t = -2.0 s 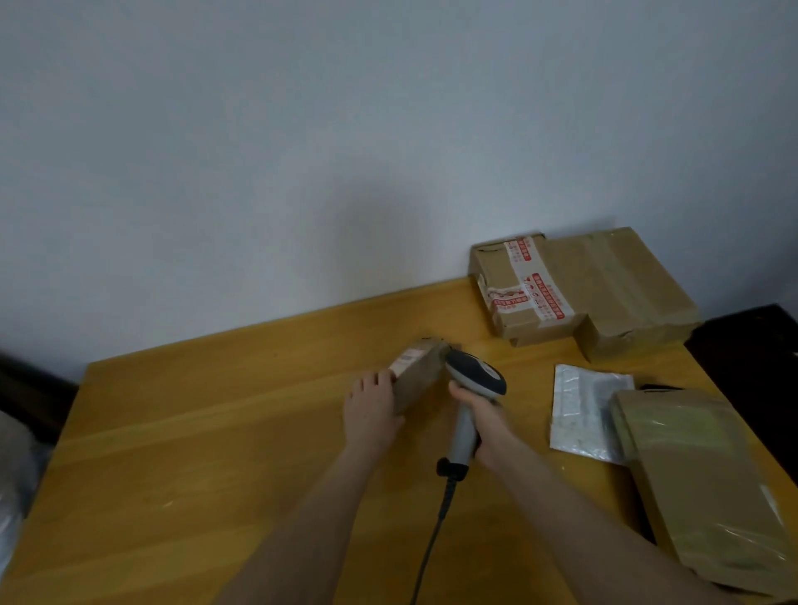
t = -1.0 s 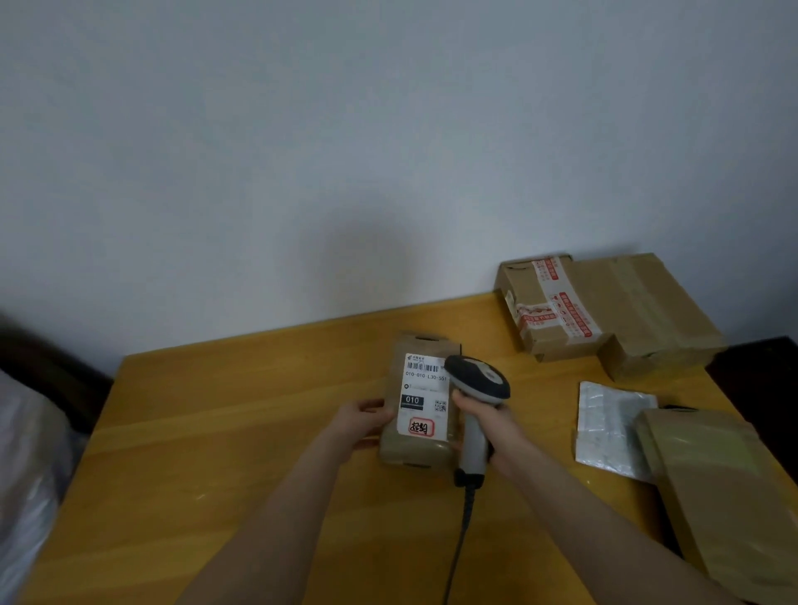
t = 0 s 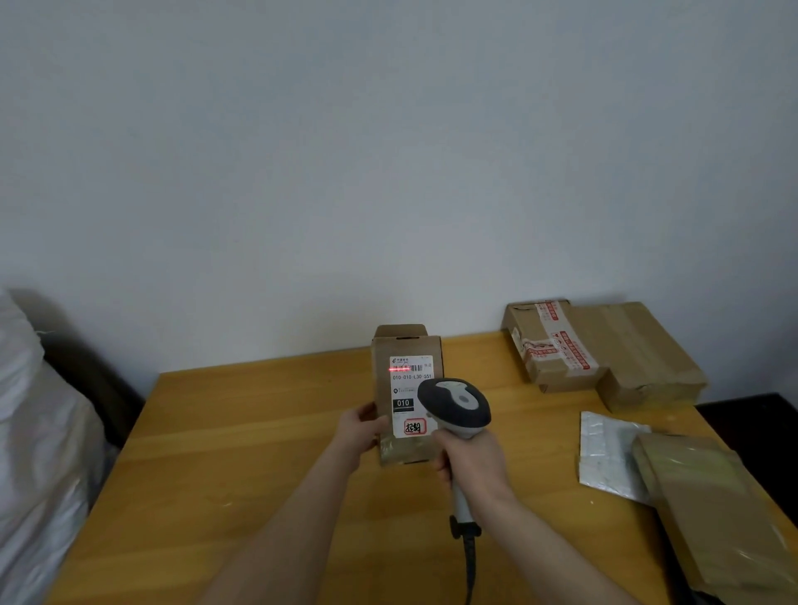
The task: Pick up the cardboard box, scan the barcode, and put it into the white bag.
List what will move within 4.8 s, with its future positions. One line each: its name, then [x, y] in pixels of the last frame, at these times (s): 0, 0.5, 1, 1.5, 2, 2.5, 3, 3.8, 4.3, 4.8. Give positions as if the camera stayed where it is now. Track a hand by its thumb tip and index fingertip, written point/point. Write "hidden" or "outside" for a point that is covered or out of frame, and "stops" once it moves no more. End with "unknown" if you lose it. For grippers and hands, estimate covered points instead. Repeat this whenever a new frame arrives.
gray and black barcode scanner: [458, 433] [431, 449] [371, 559] [140, 495] outside outside [244, 387] [604, 388] [606, 381] [513, 406]
small cardboard box with 010 label: [407, 394] [393, 403] [348, 455] [92, 458] outside outside outside hidden hidden hidden
cardboard box with red and white tape: [552, 343] [552, 343] [552, 343] [552, 343] [552, 343] [552, 343] [552, 343] [545, 338] [525, 349] [450, 376]
left hand: [390, 422]/[378, 408] [375, 429]/[364, 414] [325, 491]/[319, 465] [70, 482]/[76, 443] outside outside [193, 338]/[207, 315] [546, 355]/[513, 358] [506, 358]/[498, 356] [426, 393]/[433, 373]
right hand: [433, 437]/[428, 445] [407, 456]/[402, 468] [339, 560]/[330, 589] [86, 486]/[95, 498] outside outside [224, 372]/[227, 382] [588, 373]/[587, 383] [589, 364]/[586, 373] [496, 389]/[493, 401]

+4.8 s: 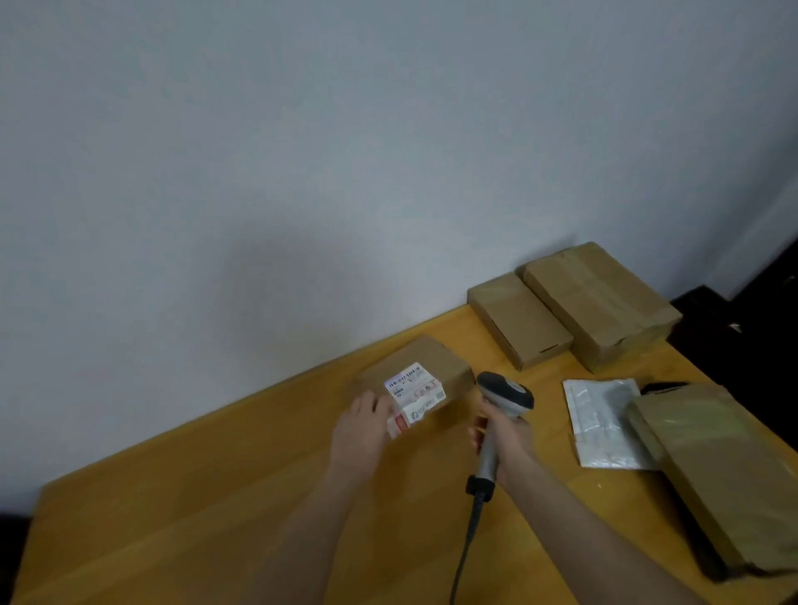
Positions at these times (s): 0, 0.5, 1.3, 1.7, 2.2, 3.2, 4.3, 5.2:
gray and black barcode scanner: [497, 420] [476, 405] [376, 488] [345, 528] [327, 530] outside outside outside
cardboard box with red and white tape: [413, 384] [405, 401] [346, 392] [330, 405] [307, 401] outside outside outside
left hand: [392, 426]/[393, 397] [373, 416]/[362, 427] [277, 450]/[272, 438] [254, 468]/[246, 450] [226, 470]/[218, 453] unknown
right hand: [472, 403]/[473, 421] [451, 395]/[466, 398] [342, 495]/[345, 509] [316, 537]/[313, 564] [295, 539]/[294, 558] unknown

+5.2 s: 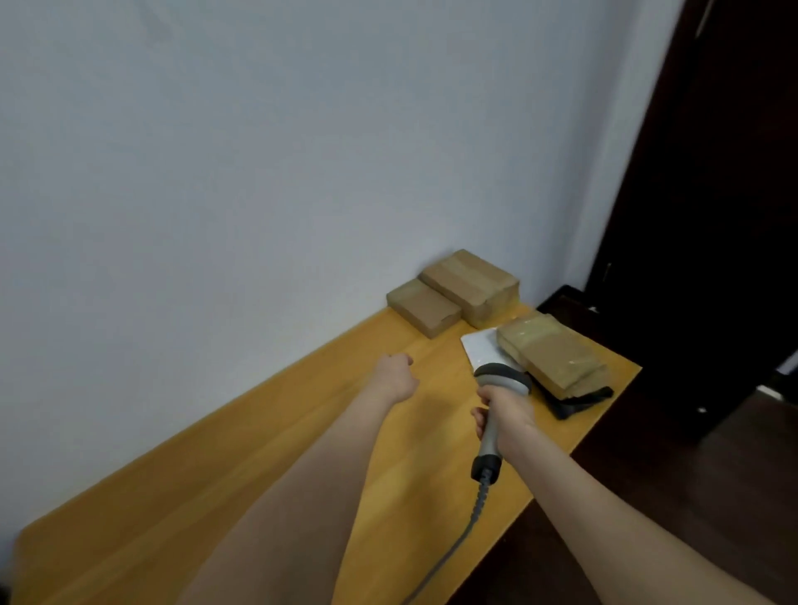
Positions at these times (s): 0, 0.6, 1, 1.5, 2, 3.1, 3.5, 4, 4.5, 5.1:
gray and black barcode scanner: [497, 409] [600, 377] [604, 352] [563, 343] [435, 346] [240, 456] [210, 508] [206, 517] [195, 518] [113, 523]
cardboard box wrapped in clear yellowish tape: [551, 353] [551, 353] [549, 355] [498, 334] [374, 347] [162, 519] [158, 547] [148, 554] [132, 562] [39, 590]
left hand: [416, 374]/[407, 355] [519, 370]/[503, 358] [550, 360]/[532, 371] [498, 353]/[476, 353] [341, 384]/[329, 357] [125, 565]/[121, 557] [122, 595]/[116, 583] outside/[104, 595] outside/[89, 604] outside
right hand: [476, 395]/[478, 406] [579, 366]/[583, 373] [582, 339]/[589, 352] [541, 331]/[540, 341] [412, 328]/[410, 340] [203, 469]/[216, 476] [176, 538]/[186, 542] [174, 556]/[182, 557] [161, 558]/[168, 563] [58, 567]/[70, 564]

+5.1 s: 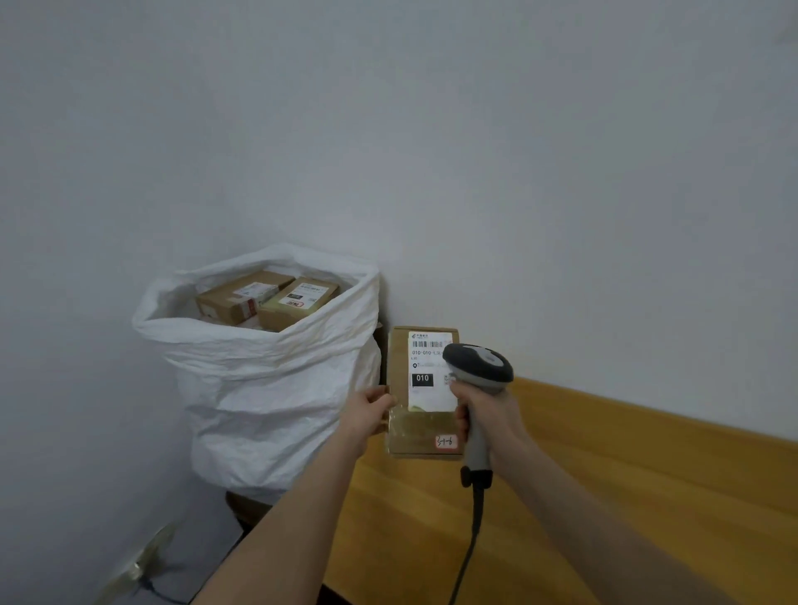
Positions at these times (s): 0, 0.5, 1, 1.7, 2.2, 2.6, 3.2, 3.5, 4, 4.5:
gray and black barcode scanner: [478, 395] [343, 275] [357, 281] [366, 288] [365, 300] [373, 306] [375, 320] [391, 353] [504, 526] outside
cardboard box wrapped in clear yellowish tape: [423, 392] [292, 265] [285, 270] [310, 289] [340, 297] [333, 309] [333, 334] [333, 326] stops
left hand: [394, 401]/[391, 392] [259, 266]/[263, 263] [258, 254]/[263, 256] [307, 273]/[309, 271] [337, 301]/[336, 295] [317, 295]/[330, 288] [326, 312]/[325, 309] [362, 300]/[371, 288] [490, 434]/[509, 410] outside
right hand: [448, 392]/[449, 395] [321, 265]/[325, 273] [332, 272]/[356, 280] [349, 292]/[355, 289] [349, 304]/[353, 301] [356, 309]/[362, 306] [359, 319]/[360, 318] [383, 335]/[381, 343] [499, 493]/[475, 511] outside

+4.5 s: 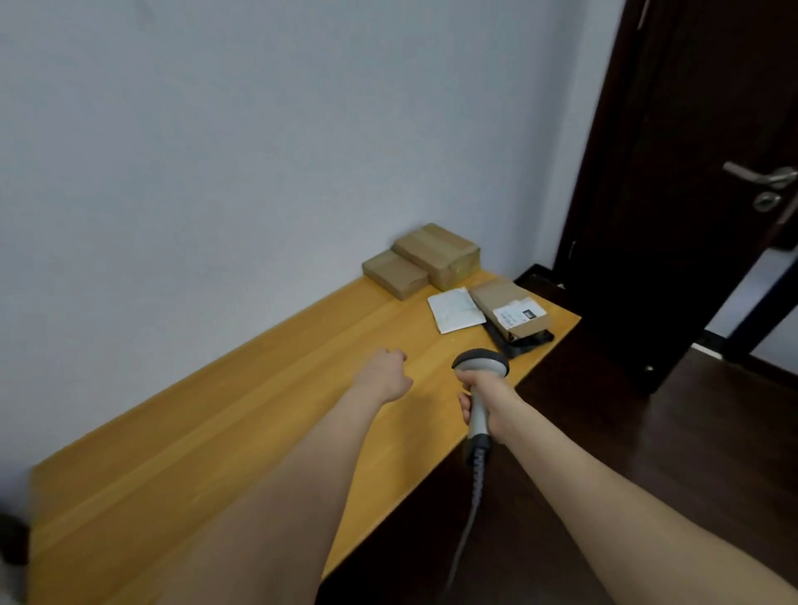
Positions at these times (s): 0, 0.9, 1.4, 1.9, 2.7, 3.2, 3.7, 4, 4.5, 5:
gray and black barcode scanner: [480, 390] [563, 307] [550, 302] [512, 280] [364, 325] [291, 349] [264, 376] [266, 373] [251, 374] [29, 384]
flat cardboard box with 060 label: [510, 308] [510, 308] [509, 308] [447, 286] [296, 353] [247, 370] [235, 393] [231, 395] [212, 391] outside
left hand: [409, 377]/[402, 353] [499, 316]/[492, 313] [507, 312]/[499, 315] [437, 286]/[426, 289] [256, 365]/[247, 354] [214, 387]/[196, 388] [201, 414]/[181, 414] [197, 415]/[177, 417] [176, 412]/[152, 416] outside
right hand: [451, 377]/[455, 387] [543, 307]/[551, 307] [537, 308]/[539, 303] [498, 282]/[499, 282] [346, 333]/[350, 330] [270, 363]/[274, 364] [247, 400]/[252, 402] [250, 397]/[252, 398] [234, 400]/[238, 399] outside

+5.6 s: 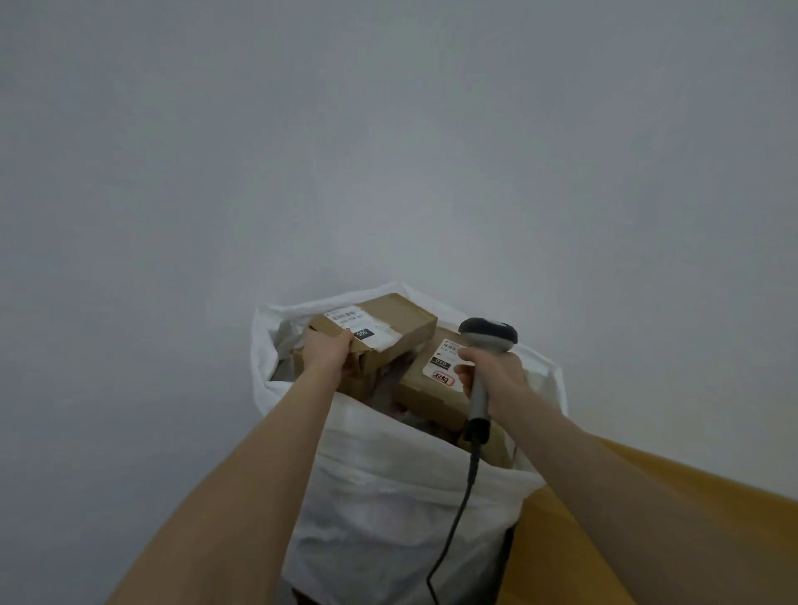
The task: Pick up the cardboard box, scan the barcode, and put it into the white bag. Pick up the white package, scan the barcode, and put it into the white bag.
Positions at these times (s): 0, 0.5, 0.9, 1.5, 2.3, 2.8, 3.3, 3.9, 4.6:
gray and black barcode scanner: [485, 364] [540, 384] outside hidden hidden hidden hidden outside outside
flat cardboard box with 060 label: [373, 329] [356, 331] [356, 331] hidden hidden hidden hidden hidden hidden
left hand: [351, 335]/[330, 329] [438, 309]/[432, 281] [749, 462]/[757, 429] outside outside outside outside outside outside
right hand: [459, 353]/[461, 359] [516, 369]/[522, 375] outside unknown

